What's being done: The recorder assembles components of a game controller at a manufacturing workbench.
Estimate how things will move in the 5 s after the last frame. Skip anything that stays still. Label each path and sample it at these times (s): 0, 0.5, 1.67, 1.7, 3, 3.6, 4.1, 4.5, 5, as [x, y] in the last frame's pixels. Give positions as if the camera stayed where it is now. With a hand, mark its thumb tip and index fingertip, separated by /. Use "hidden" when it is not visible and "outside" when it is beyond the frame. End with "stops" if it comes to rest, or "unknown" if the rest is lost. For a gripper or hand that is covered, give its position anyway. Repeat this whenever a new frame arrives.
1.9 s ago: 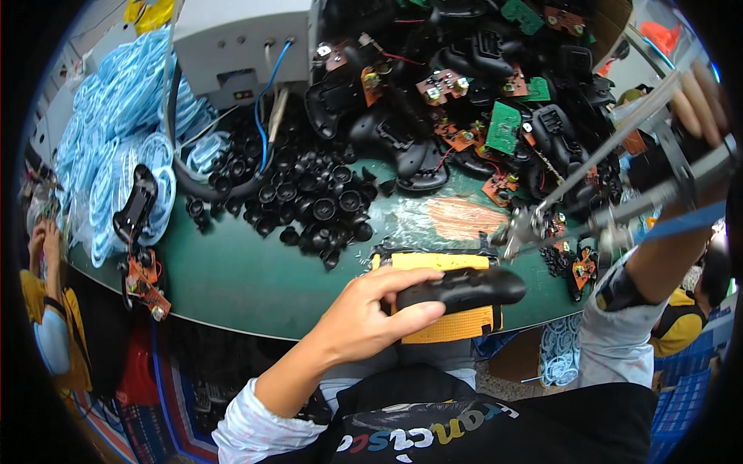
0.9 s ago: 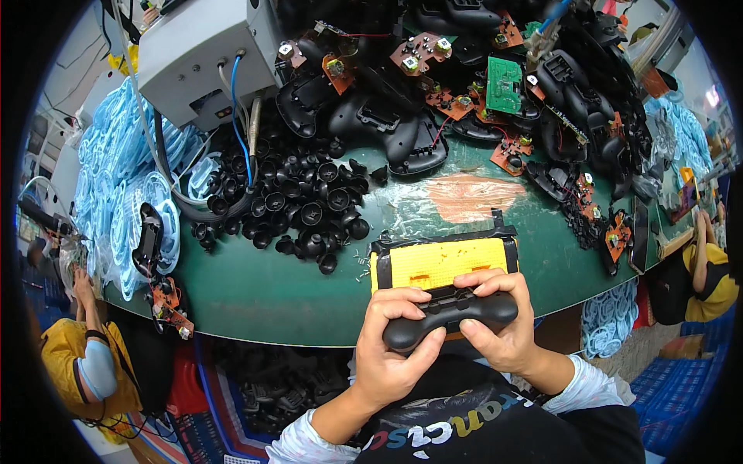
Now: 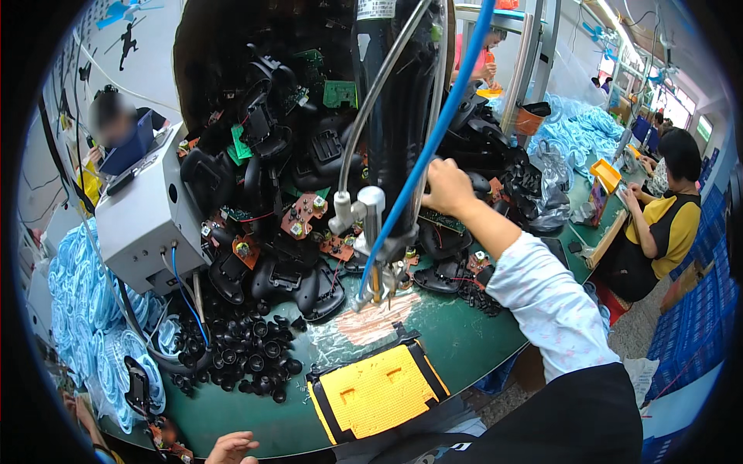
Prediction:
black controller back shell with orange circuit board: hidden [507, 110] [379, 404] [380, 404] [380, 401] [387, 393] [385, 390] [391, 390] [385, 391]
small black plastic part: hidden hidden hidden hidden [474, 335] [418, 402] [415, 400] [416, 397] hidden
left hand: [254, 459]/[245, 438] [280, 441]/[280, 430] [347, 389]/[359, 385] [354, 395]/[361, 386] [352, 408]/[351, 390] [384, 406]/[375, 390] [391, 404]/[381, 387] [398, 403]/[384, 386] [380, 393]/[378, 381]
right hand: [422, 198]/[426, 175] [504, 116]/[499, 109] [417, 374]/[405, 357] [415, 377]/[402, 361] [482, 336]/[481, 330] [424, 407]/[419, 391] [420, 403]/[422, 390] [421, 401]/[428, 392] [403, 406]/[380, 356]

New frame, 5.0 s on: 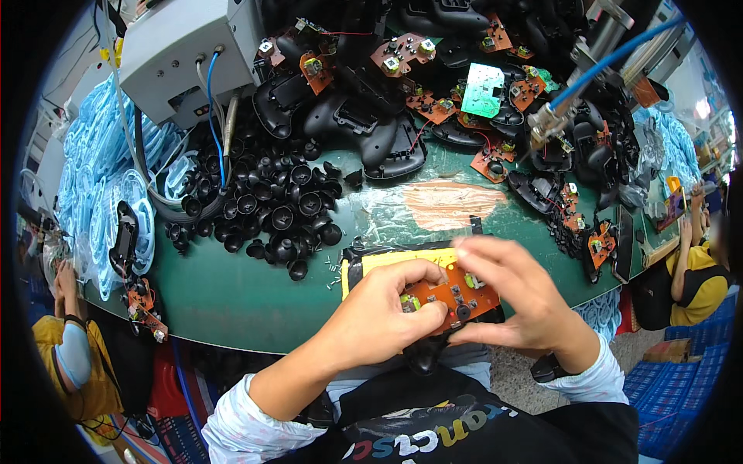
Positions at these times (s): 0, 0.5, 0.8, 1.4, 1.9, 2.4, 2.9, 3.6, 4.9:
black controller back shell with orange circuit board: [450, 304] [451, 291] [450, 282] [429, 292] [433, 293] [430, 293] [424, 302] [430, 296] [430, 296]
black thumbstick cap: hidden hidden hidden hidden hidden hidden hidden [283, 285] [399, 288]
black thumbstick cap: hidden hidden hidden hidden hidden hidden hidden [469, 256] [456, 283]
left hand: [439, 304]/[436, 286] [425, 324]/[386, 247] [437, 353]/[420, 321] [424, 333]/[399, 309] [418, 340]/[409, 319] [410, 338]/[420, 316] [417, 334]/[418, 316] [297, 283]/[280, 278] [400, 306]/[403, 281]
right hand: [457, 329]/[466, 253] [482, 258]/[473, 223] [490, 247]/[485, 218] [460, 282]/[456, 260] [461, 286]/[458, 259] [460, 299]/[448, 287] [388, 258]/[377, 245] [474, 266]/[475, 251] [471, 294]/[462, 282]

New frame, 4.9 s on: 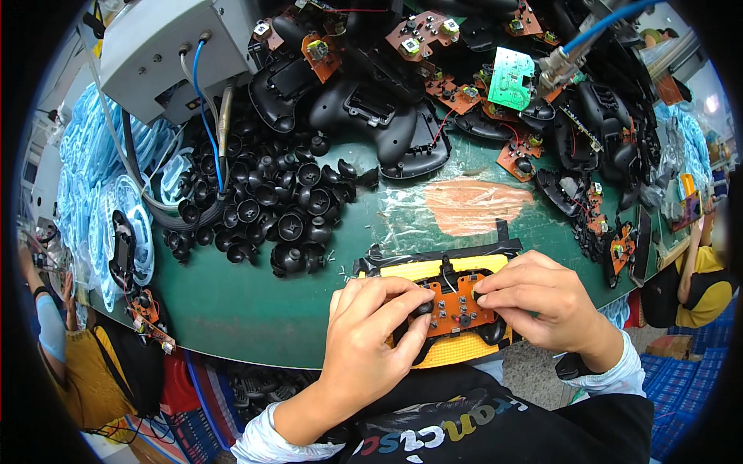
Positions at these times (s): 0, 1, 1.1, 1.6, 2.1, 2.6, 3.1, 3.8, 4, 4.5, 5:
black controller back shell with orange circuit board: [453, 307] [453, 307] [453, 307] [453, 307] [453, 307] [453, 307] [453, 307] [453, 307] [453, 307] [453, 307] [450, 325]
black thumbstick cap: [479, 296] [480, 299] [479, 298] [465, 293] [465, 293] [465, 293] hidden hidden hidden hidden hidden
black controller front shell: hidden hidden hidden hidden hidden [648, 56] [524, 259] [468, 298] [485, 286] [473, 302] [452, 307]
left hand: [421, 321]/[425, 297] [421, 327]/[420, 305] [421, 326]/[420, 305] [379, 325]/[378, 305] [341, 318]/[341, 306] [338, 314]/[335, 301] [484, 306]/[476, 229] [416, 353]/[394, 290] [406, 354]/[402, 334] [396, 341]/[377, 301] [430, 339]/[405, 282]
right hand: [496, 308]/[488, 299] [494, 311]/[492, 300] [494, 311]/[493, 300] [531, 261]/[534, 236] [609, 93]/[608, 81] [681, 65]/[670, 59] [590, 285]/[598, 186] [490, 325]/[500, 278] [506, 314]/[520, 264] [496, 329]/[505, 282] [470, 344]/[472, 291]

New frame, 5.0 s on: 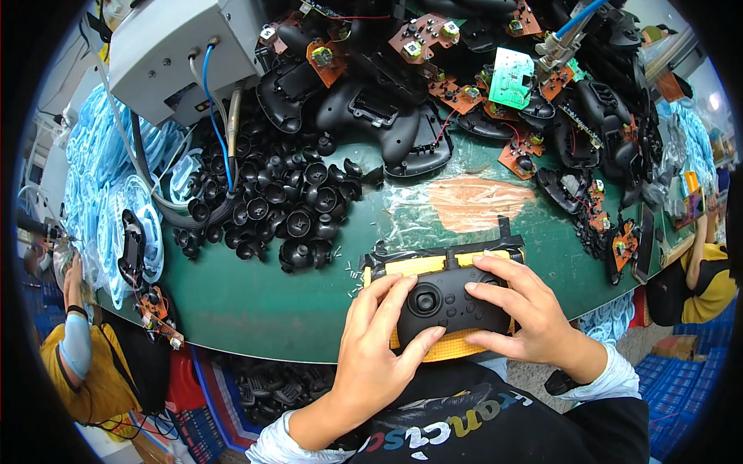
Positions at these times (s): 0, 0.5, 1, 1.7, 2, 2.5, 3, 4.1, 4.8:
hanging pneumatic screwdriver: [571, 29] [571, 29] [571, 29] [571, 29] [571, 29] [571, 29] [571, 29] [704, 143] [698, 335]
black controller back shell with orange circuit board: [453, 319] [470, 342] [472, 365] [466, 351] [476, 340] [496, 344] [479, 313] [469, 302] [469, 302]
black thumbstick cap: [426, 300] [439, 334] [434, 332] [427, 328] hidden hidden hidden hidden hidden
black controller front shell: [455, 302] [473, 326] [470, 353] [461, 332] [475, 326] [485, 337] [479, 322] hidden hidden
left hand: [433, 333]/[409, 276] [447, 362]/[434, 300] [466, 367]/[461, 339] [435, 300]/[430, 279] [435, 361]/[446, 328] [427, 407]/[476, 373] [437, 333]/[464, 289] [470, 325]/[470, 291] [447, 336]/[493, 305]
right hand: [473, 338]/[474, 285] [472, 356]/[488, 294] [472, 369]/[479, 343] [491, 359]/[491, 328] [495, 343]/[495, 310] [513, 339]/[489, 320] [488, 355]/[484, 304] unknown

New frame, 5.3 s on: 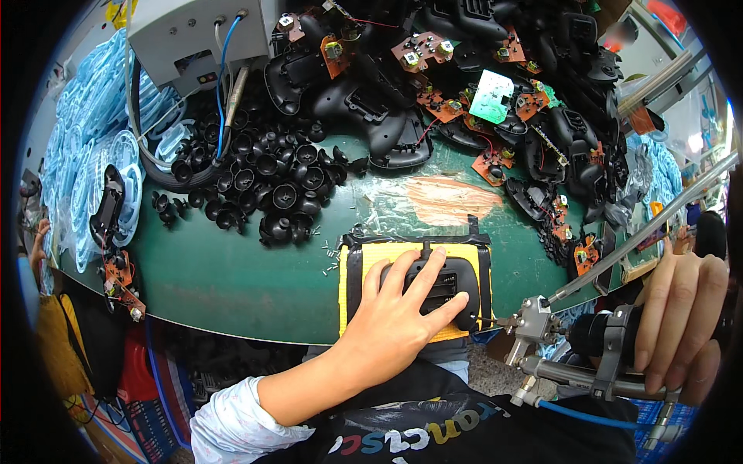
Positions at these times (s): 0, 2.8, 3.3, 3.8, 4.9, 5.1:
hanging pneumatic screwdriver: [615, 336] hidden [522, 374] [668, 148] [562, 49] [562, 49]
black controller back shell with orange circuit board: [439, 288] [439, 288] [439, 288] [435, 281] [427, 313] [383, 332]
black controller front shell: hidden hidden hidden [435, 300] [428, 329] [379, 346]
left hand: [411, 322]/[462, 298] [409, 352]/[416, 267] [409, 341]/[418, 263] [394, 322]/[402, 272] [411, 340]/[380, 308] [354, 353]/[326, 309]

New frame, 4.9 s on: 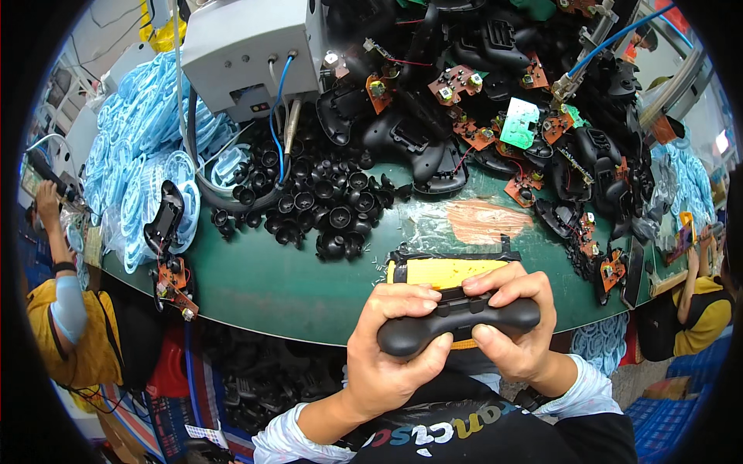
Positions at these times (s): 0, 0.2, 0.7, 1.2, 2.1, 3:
black controller back shell with orange circuit board: [460, 317] [424, 328] [392, 352] [364, 371] hidden hidden
black controller front shell: [460, 329] [419, 341] [384, 361] [355, 376] hidden hidden
black controller back shell with circuit board and one thumbstick: [611, 271] [611, 271] [611, 271] [600, 270] [490, 312] [469, 293]
left hand: [446, 340]/[421, 310] [396, 349]/[377, 309] [287, 411]/[300, 359] [363, 396]/[378, 355] [456, 320]/[448, 272] [431, 327]/[432, 297]
right hand: [467, 334]/[492, 301] [440, 386]/[454, 295] [641, 241]/[643, 235] [611, 265]/[617, 249] [521, 302]/[524, 270] [506, 274]/[516, 256]

